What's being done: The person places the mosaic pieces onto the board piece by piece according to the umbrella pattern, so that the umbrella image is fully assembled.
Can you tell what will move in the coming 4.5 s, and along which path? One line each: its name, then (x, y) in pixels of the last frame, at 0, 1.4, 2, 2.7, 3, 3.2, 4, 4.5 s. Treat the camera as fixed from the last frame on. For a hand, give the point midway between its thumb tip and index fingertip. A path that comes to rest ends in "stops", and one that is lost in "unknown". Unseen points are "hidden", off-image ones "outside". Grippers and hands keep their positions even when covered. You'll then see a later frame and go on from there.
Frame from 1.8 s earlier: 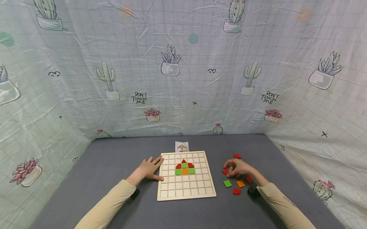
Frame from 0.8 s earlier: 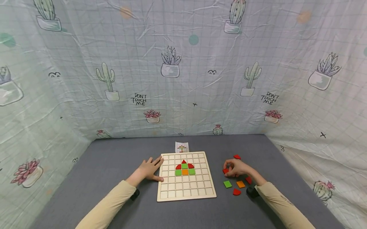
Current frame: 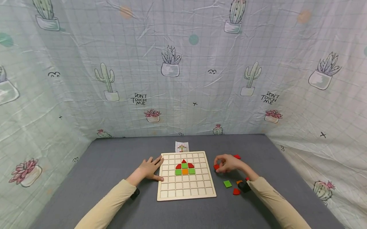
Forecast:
red quarter-circle mosaic piece: (217, 167) (200, 170) stops
right hand: (215, 170) (198, 173) (198, 174) (200, 172) (200, 172) (201, 171) (220, 164) (231, 161)

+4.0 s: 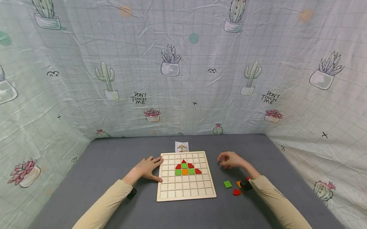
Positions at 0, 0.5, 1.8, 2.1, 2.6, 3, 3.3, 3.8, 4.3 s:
red quarter-circle mosaic piece: hidden hidden (236, 158) (236, 159) (237, 159) (236, 159) (234, 159) (227, 159) (224, 164)
right hand: (219, 163) (230, 161) (235, 160) (235, 159) (236, 161) (237, 162) (234, 161) (227, 162) (224, 166)

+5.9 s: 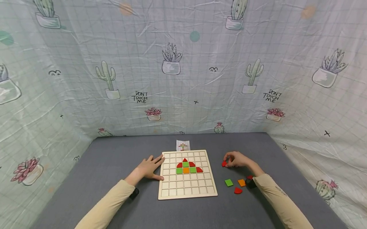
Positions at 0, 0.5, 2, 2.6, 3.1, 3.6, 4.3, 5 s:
red quarter-circle mosaic piece: (224, 163) (221, 163) (194, 167) (182, 169) (175, 170) stops
right hand: (224, 165) (221, 164) (194, 169) (182, 170) (175, 171) (172, 173) (171, 174) (177, 170)

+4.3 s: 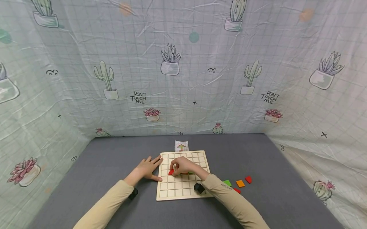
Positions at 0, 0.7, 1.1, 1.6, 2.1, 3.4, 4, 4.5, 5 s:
green square mosaic piece: (227, 183) (227, 183) (227, 183) (227, 183) (227, 183) (225, 175) stops
right hand: (170, 174) (175, 171) (187, 166) (204, 164) (218, 169) (224, 177) stops

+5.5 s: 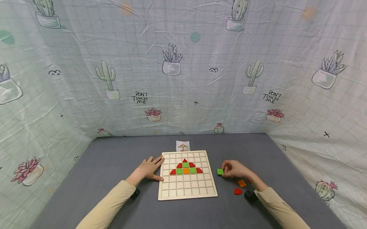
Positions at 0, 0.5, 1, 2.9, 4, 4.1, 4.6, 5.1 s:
green square mosaic piece: (220, 172) (213, 171) (205, 172) (187, 177) stops
right hand: (222, 174) (214, 173) (206, 175) (188, 179) (188, 178) (188, 178) (190, 178) (197, 176)

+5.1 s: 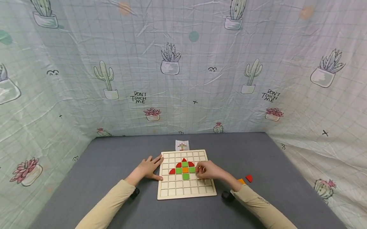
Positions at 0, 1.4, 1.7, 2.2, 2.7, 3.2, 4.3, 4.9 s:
orange square mosaic piece: (241, 181) (241, 181) (241, 182) (240, 182) (233, 177) (230, 176) (229, 175) (223, 173)
right hand: (196, 175) (236, 177) (241, 179) (241, 182) (233, 178) (232, 178) (231, 177) (225, 176)

